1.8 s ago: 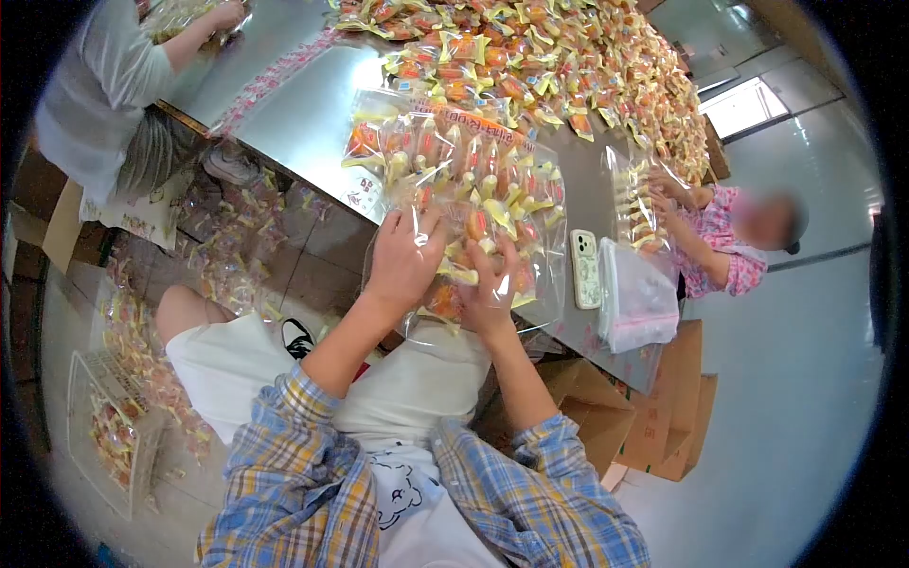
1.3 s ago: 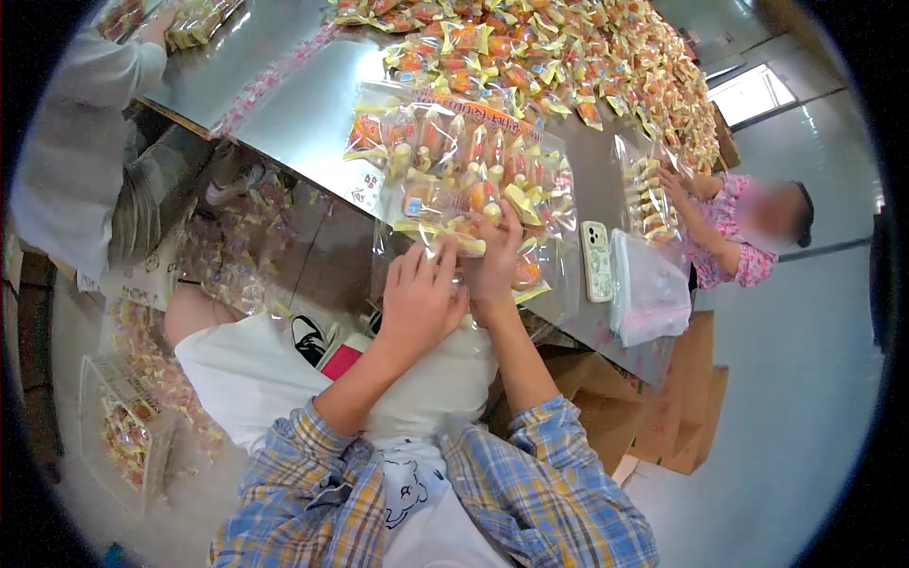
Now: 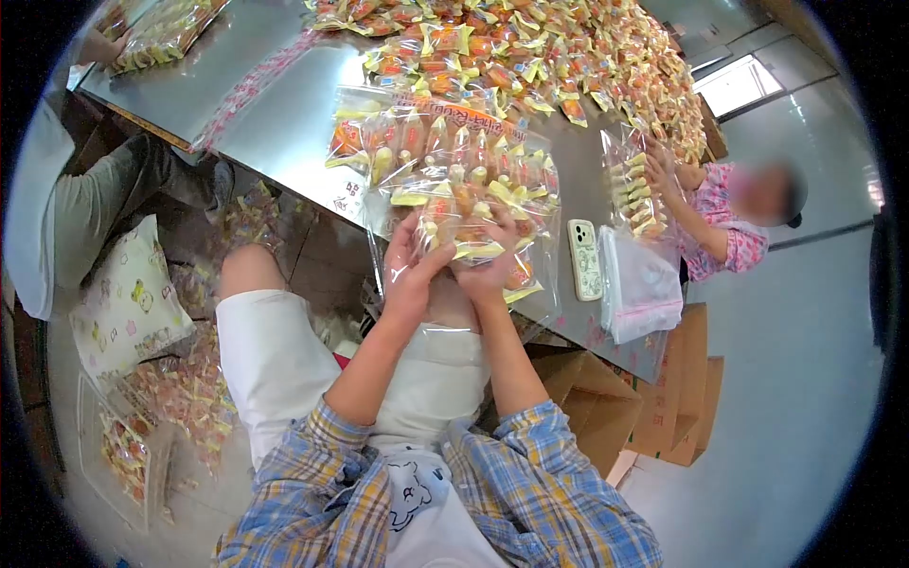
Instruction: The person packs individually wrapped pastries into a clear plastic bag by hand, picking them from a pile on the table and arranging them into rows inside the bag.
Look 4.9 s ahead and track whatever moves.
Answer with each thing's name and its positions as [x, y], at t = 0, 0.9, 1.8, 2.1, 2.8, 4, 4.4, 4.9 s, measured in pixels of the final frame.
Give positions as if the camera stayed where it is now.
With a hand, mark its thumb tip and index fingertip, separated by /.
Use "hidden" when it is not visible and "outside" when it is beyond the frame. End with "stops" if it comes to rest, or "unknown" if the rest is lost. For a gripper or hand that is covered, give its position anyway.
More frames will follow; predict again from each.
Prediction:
orange pastry in yellow wrapper: [476, 247] [462, 248] [465, 246] [468, 245] [452, 245] stops
left hand: [451, 244]/[432, 215] [412, 239]/[425, 205] [425, 229]/[429, 198] [407, 229]/[411, 200] [398, 234]/[386, 196] [409, 244]/[428, 203] [398, 235]/[417, 197] [403, 231]/[412, 192]
right hand: [439, 246]/[464, 220] [442, 252]/[457, 224] [446, 250]/[465, 222] [446, 248]/[471, 225] [438, 252]/[446, 208] [435, 257]/[454, 214] [432, 262]/[438, 224] [439, 263]/[432, 224]

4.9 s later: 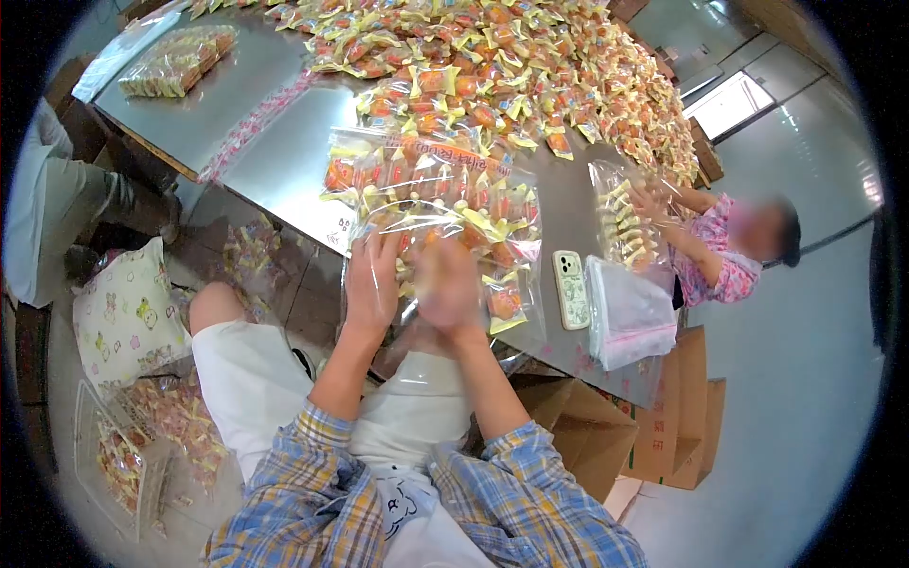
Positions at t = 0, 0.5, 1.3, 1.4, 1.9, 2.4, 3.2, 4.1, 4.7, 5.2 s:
orange pastry in yellow wrapper: [431, 280] [432, 278] [440, 284] [439, 285] [437, 287] [482, 278] [439, 275] [457, 260] [472, 257] [467, 254]
left hand: [388, 263]/[396, 227] [384, 268]/[371, 245] [382, 275]/[384, 252] [382, 271]/[383, 250] [403, 278]/[407, 253] [394, 268]/[403, 233] [401, 281]/[419, 244] [421, 280]/[433, 246] [426, 271]/[428, 243] [428, 270]/[434, 239]
right hand: [424, 294]/[415, 257] [417, 285]/[427, 261] [416, 284]/[433, 255] [416, 284]/[430, 255] [414, 292]/[432, 254] [461, 281]/[480, 258] [416, 282]/[431, 239] [430, 267]/[460, 241] [468, 262]/[492, 241] [463, 265]/[478, 246]

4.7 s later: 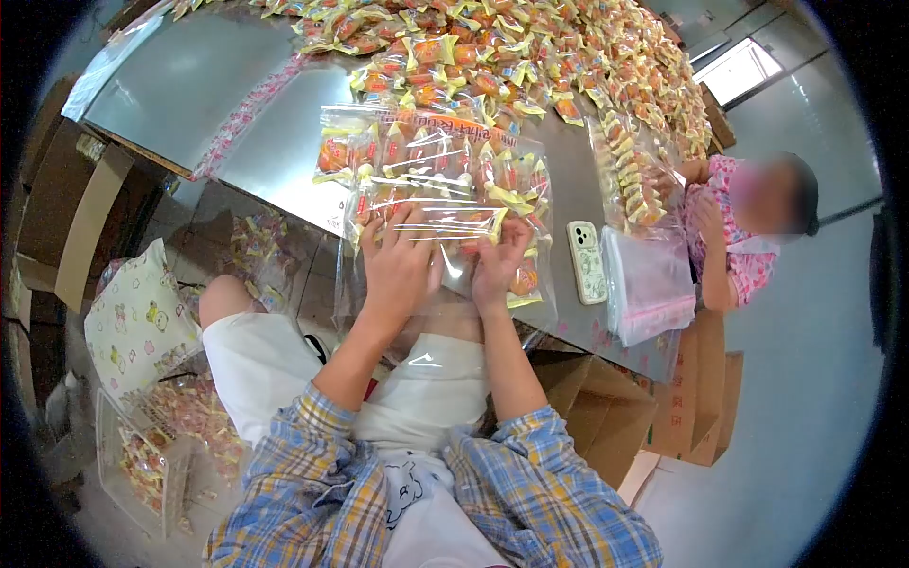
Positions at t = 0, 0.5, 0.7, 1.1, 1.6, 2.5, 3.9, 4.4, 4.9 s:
orange pastry in yellow wrapper: [481, 233] [472, 229] [474, 229] [463, 232] [463, 236] [469, 217] [478, 225] stops
left hand: [433, 251]/[433, 221] [435, 250]/[440, 217] [436, 247]/[439, 213] [430, 244]/[431, 214] [436, 241]/[442, 206] [444, 251]/[456, 212] [468, 251]/[475, 221] [488, 254]/[486, 227] [482, 254]/[486, 229]
right hand: [478, 239]/[502, 215] [472, 242]/[488, 222] [478, 241]/[497, 225] [471, 229]/[487, 231] [488, 226]/[490, 232] [468, 230]/[473, 221] [475, 257]/[497, 222] [502, 271]/[542, 236] [505, 248]/[528, 239]

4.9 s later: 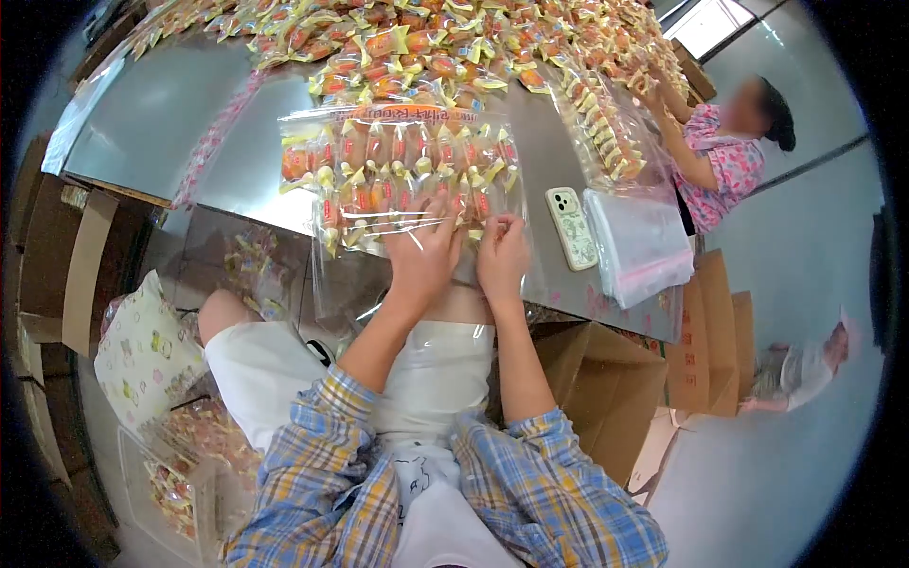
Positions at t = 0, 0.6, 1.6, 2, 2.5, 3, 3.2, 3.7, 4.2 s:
orange pastry in yellow wrapper: [438, 202] [417, 196] stops
orange pastry in yellow wrapper: hidden [493, 237] [498, 267] [501, 231] [500, 217] [502, 209] stops
orange pastry in yellow wrapper: [483, 203] [483, 213] [479, 222] [476, 211] stops
left hand: [456, 233]/[455, 207] [456, 225]/[449, 204] [466, 238]/[466, 226] [470, 238]/[470, 218] [464, 230]/[473, 199] [437, 224]/[445, 196] [431, 231]/[436, 199] [415, 232]/[410, 199] [400, 228]/[401, 191]
right hand: [481, 224]/[504, 212] [474, 234]/[497, 207] [476, 270]/[510, 239] [487, 246]/[513, 222] [479, 236]/[509, 203] [461, 238]/[476, 206] [455, 233]/[478, 208] [452, 234]/[474, 199] [450, 234]/[467, 198]

